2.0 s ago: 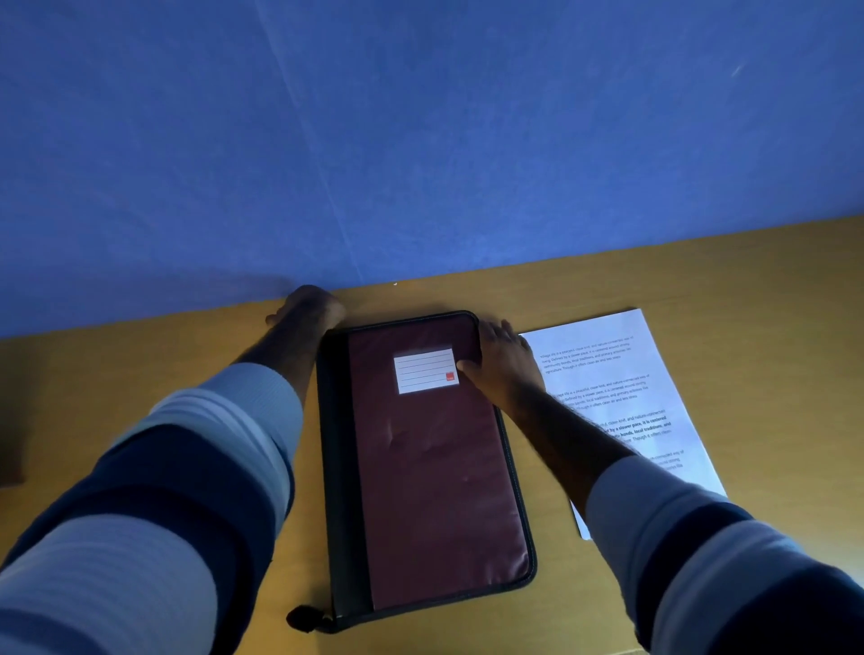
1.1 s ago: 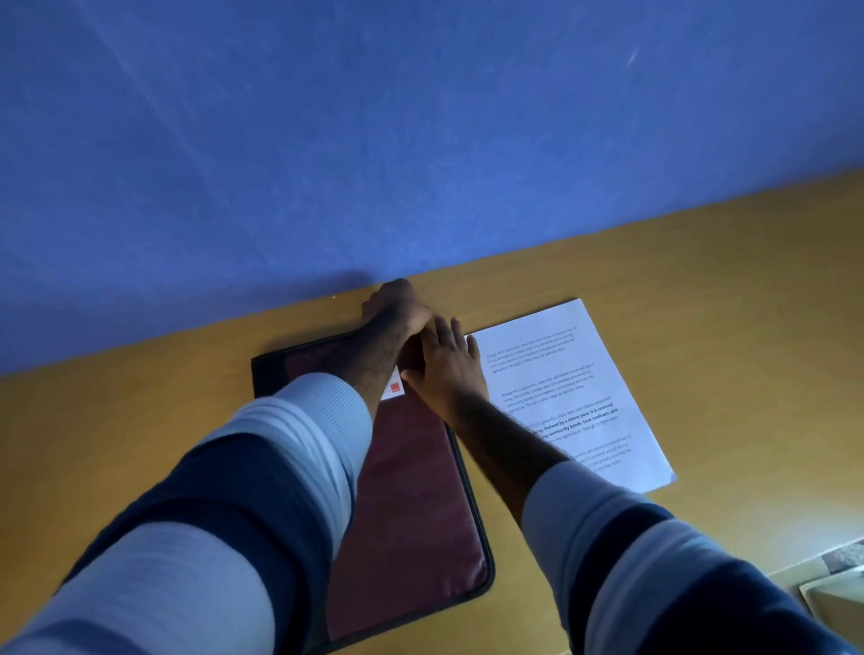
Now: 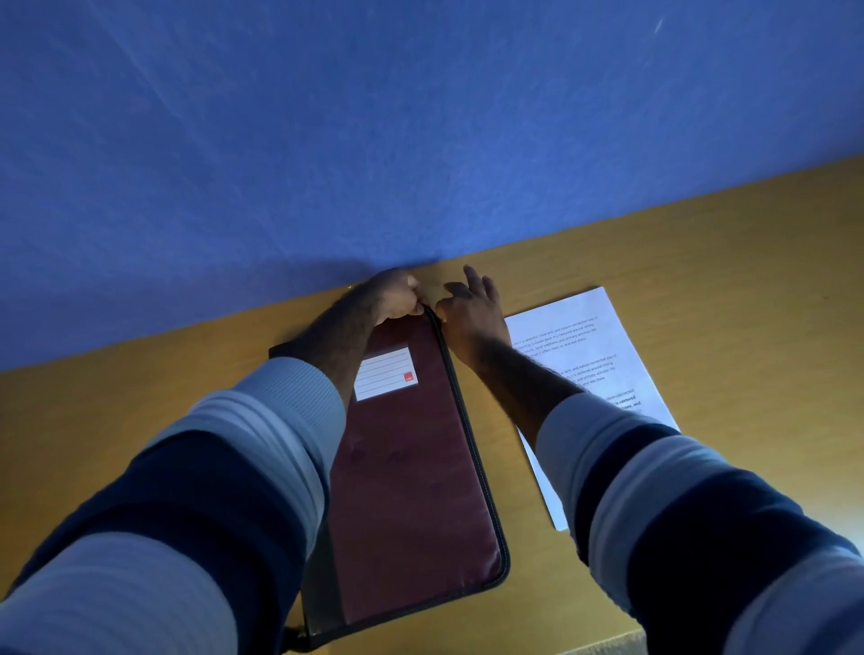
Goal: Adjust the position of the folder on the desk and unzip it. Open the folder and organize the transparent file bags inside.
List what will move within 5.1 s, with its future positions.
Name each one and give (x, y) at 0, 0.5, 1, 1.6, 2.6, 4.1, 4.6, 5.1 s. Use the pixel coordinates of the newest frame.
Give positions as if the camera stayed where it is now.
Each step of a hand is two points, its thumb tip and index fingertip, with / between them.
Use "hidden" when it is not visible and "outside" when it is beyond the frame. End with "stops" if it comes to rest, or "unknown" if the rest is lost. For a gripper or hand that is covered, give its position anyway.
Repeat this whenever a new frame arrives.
maroon zippered folder: (394, 467) (392, 465) (389, 466) (389, 461) (379, 478) (380, 488) (374, 495) (368, 495)
left hand: (417, 311)/(425, 307) (416, 311)/(424, 311) (413, 311)/(420, 312) (477, 615)/(422, 502) (452, 596)/(409, 523) (376, 643)/(370, 646) outside outside/(238, 607)
right hand: (450, 316)/(436, 307) (478, 376)/(466, 376) (503, 479)/(497, 483) (514, 484)/(505, 483) (505, 619)/(492, 610) (492, 560)/(501, 568) (501, 567)/(502, 564) (500, 566)/(490, 570)

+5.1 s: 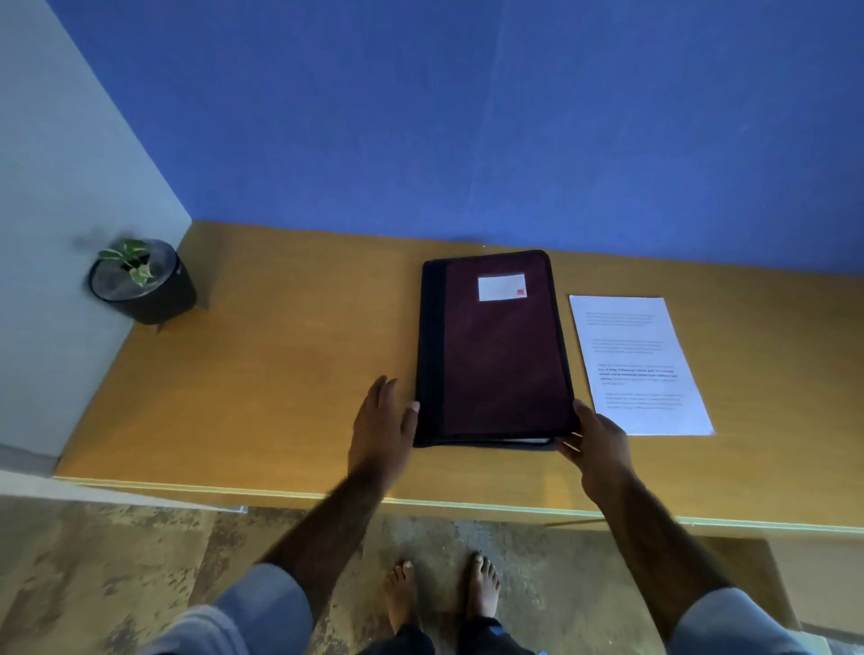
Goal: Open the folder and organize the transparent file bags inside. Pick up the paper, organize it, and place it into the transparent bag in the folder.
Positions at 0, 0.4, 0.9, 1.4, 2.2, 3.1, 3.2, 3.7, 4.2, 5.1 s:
maroon zippered folder: (494, 346) (478, 338) (455, 338) (421, 345) (411, 350) (404, 364) (405, 363) (400, 366) (409, 360) (409, 360)
left hand: (413, 404)/(395, 382) (491, 311)/(471, 288) (436, 288)/(430, 251) (362, 310)/(342, 260) (312, 351)/(291, 319) (326, 378)/(291, 350) (326, 379)/(291, 353) (329, 379)/(299, 363) (546, 370)/(525, 352) (615, 406)/(601, 340)
right hand: (575, 408)/(564, 415) (525, 353)/(507, 372) (423, 331)/(411, 337) (373, 344)/(383, 322) (511, 387)/(526, 359) (513, 401)/(531, 367) (517, 404)/(535, 370) (519, 407)/(535, 376) (615, 370)/(623, 348) (661, 333)/(665, 296)

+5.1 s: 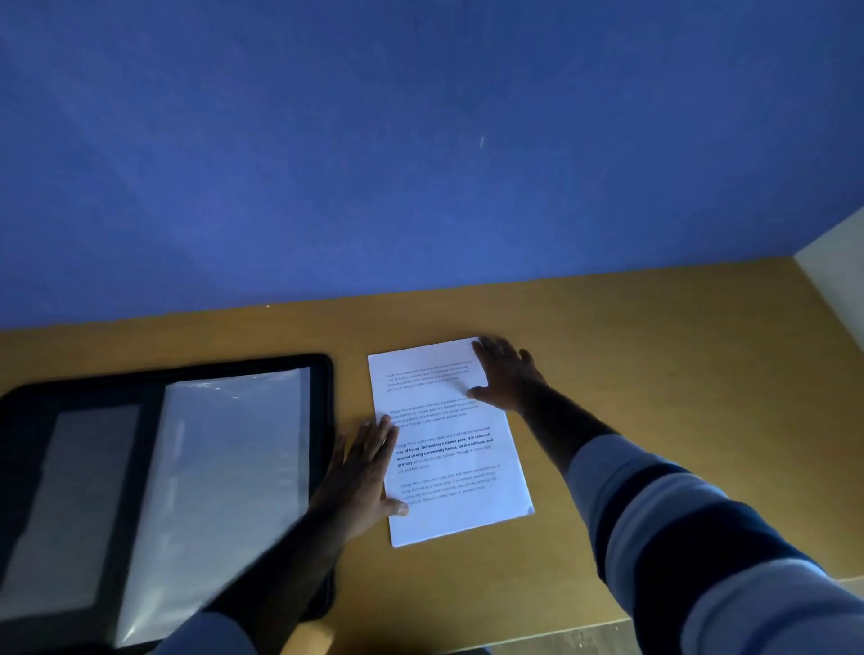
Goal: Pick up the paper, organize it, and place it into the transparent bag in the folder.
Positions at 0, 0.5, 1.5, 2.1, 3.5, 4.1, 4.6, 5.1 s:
stack of printed white paper: (447, 435) (447, 438) (453, 368) (453, 392) (452, 397) (387, 387) (295, 311) (197, 265)
left hand: (408, 505)/(390, 420) (408, 505)/(390, 420) (406, 384)/(417, 362) (406, 393)/(413, 375) (412, 403)/(414, 379) (342, 375)/(348, 360) (198, 407)/(200, 375) (184, 404)/(181, 406)
right hand: (471, 391)/(478, 340) (460, 376)/(471, 342) (509, 378)/(500, 359) (503, 403)/(493, 375) (509, 417)/(486, 387) (451, 414)/(442, 413) (351, 329)/(350, 334) (264, 271)/(267, 276)

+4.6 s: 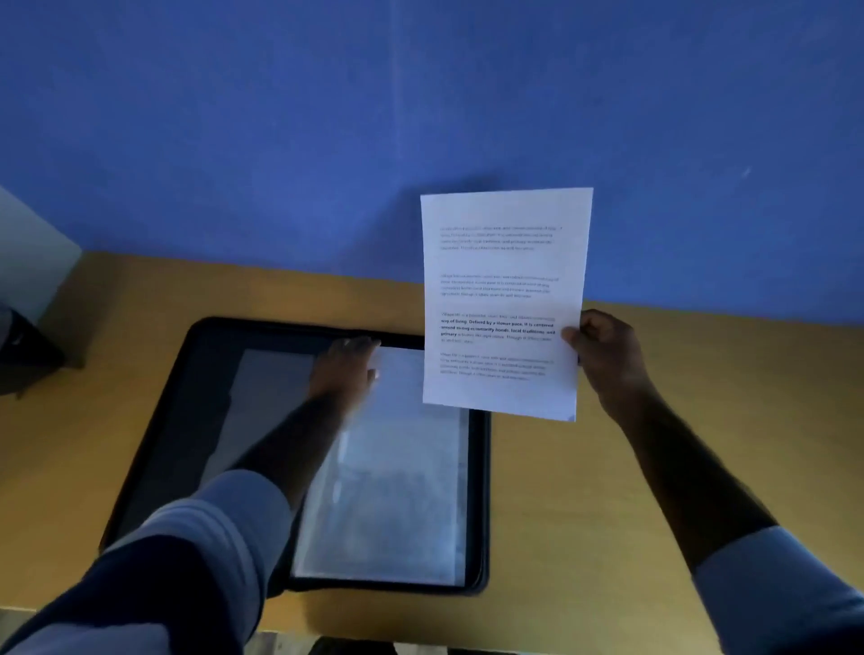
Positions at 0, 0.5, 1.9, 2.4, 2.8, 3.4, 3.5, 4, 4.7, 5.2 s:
stack of printed white paper: (504, 303) (418, 242) (363, 274) (367, 277) (369, 283) (378, 292) (379, 293) (384, 296) (392, 304) (395, 312)
left hand: (375, 372)/(375, 342) (362, 367)/(362, 369) (412, 343)/(416, 348) (440, 345)/(439, 351) (438, 335)/(444, 340) (435, 334)/(444, 334) (434, 333)/(444, 330) (438, 341)/(450, 329) (434, 324)/(443, 326) (387, 350)/(391, 354)
right hand: (562, 332)/(559, 336) (486, 260)/(485, 264) (425, 276)/(430, 281) (428, 280)/(434, 288) (434, 285)/(432, 292) (437, 297)/(440, 301) (439, 301)/(442, 305) (443, 306)/(443, 303) (449, 336)/(437, 332) (445, 331)/(441, 323)

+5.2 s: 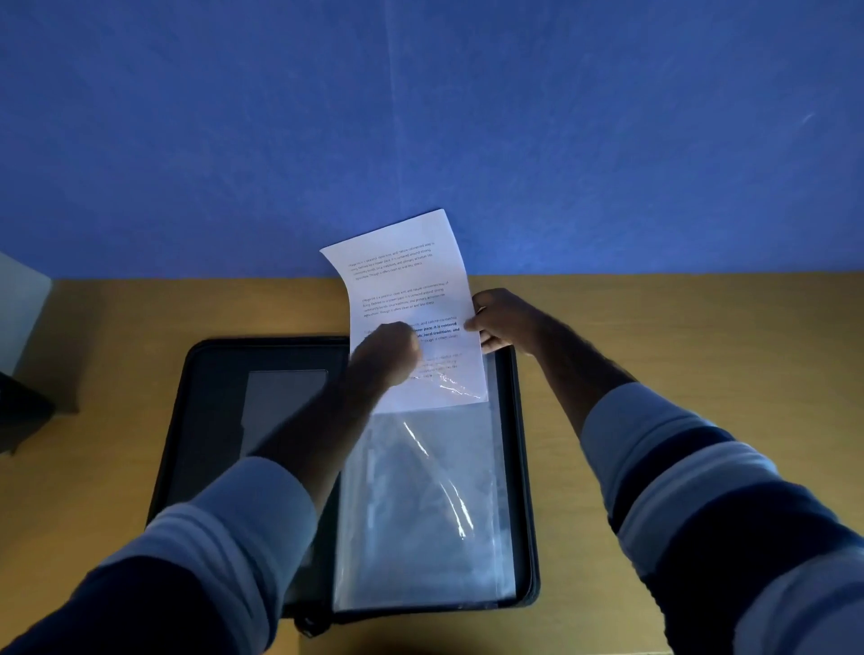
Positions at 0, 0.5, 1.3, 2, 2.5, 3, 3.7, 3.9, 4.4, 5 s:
stack of printed white paper: (410, 313) (410, 319) (417, 380) (417, 429) (416, 444) (419, 459) (420, 480) (420, 481) stops
left hand: (408, 357)/(412, 360) (401, 350)/(417, 356) (409, 346)/(416, 348) (408, 350)/(417, 354) (409, 350)/(411, 353) (416, 350)/(420, 346) (428, 364)/(430, 361) (423, 364)/(431, 342) (367, 471)/(346, 424) (371, 492)/(350, 441)
right hand: (469, 328)/(462, 320) (459, 283)/(469, 282) (465, 291)/(444, 265) (469, 336)/(455, 327) (482, 373)/(479, 379) (484, 369)/(484, 363) (488, 360)/(485, 358) (489, 359)/(486, 360) (481, 389)/(486, 368) (452, 473)/(481, 428)

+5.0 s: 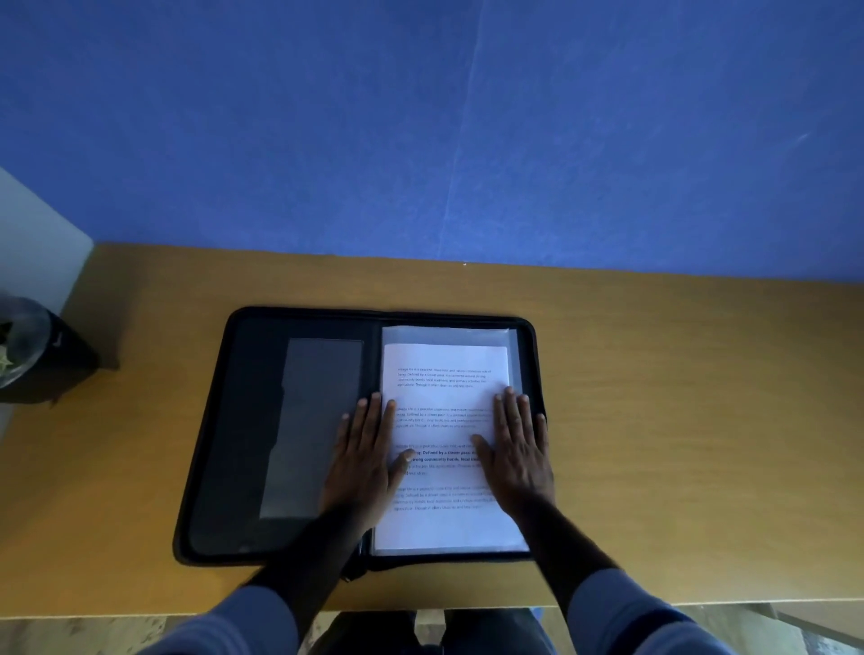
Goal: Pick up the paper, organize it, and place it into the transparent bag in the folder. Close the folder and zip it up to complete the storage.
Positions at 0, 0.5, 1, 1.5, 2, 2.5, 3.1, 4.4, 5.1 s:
maroon zippered folder: (365, 429) (365, 429) (374, 433) (363, 442) (385, 448) (461, 437) (471, 430) (464, 407) (468, 407)
left hand: (406, 449)/(384, 404) (283, 459)/(248, 428) (201, 437)/(194, 431) (148, 364)/(198, 370) (280, 382)/(334, 348) (433, 427)/(423, 386) (451, 463)/(433, 408) (431, 439)/(405, 391) (314, 527)/(347, 476)
right hand: (479, 435)/(504, 397) (489, 448)/(509, 406) (449, 442)/(479, 403) (282, 415)/(326, 367) (304, 346)/(314, 318) (506, 360)/(489, 343) (543, 426)/(546, 421) (491, 425)/(520, 385) (480, 453)/(507, 413)

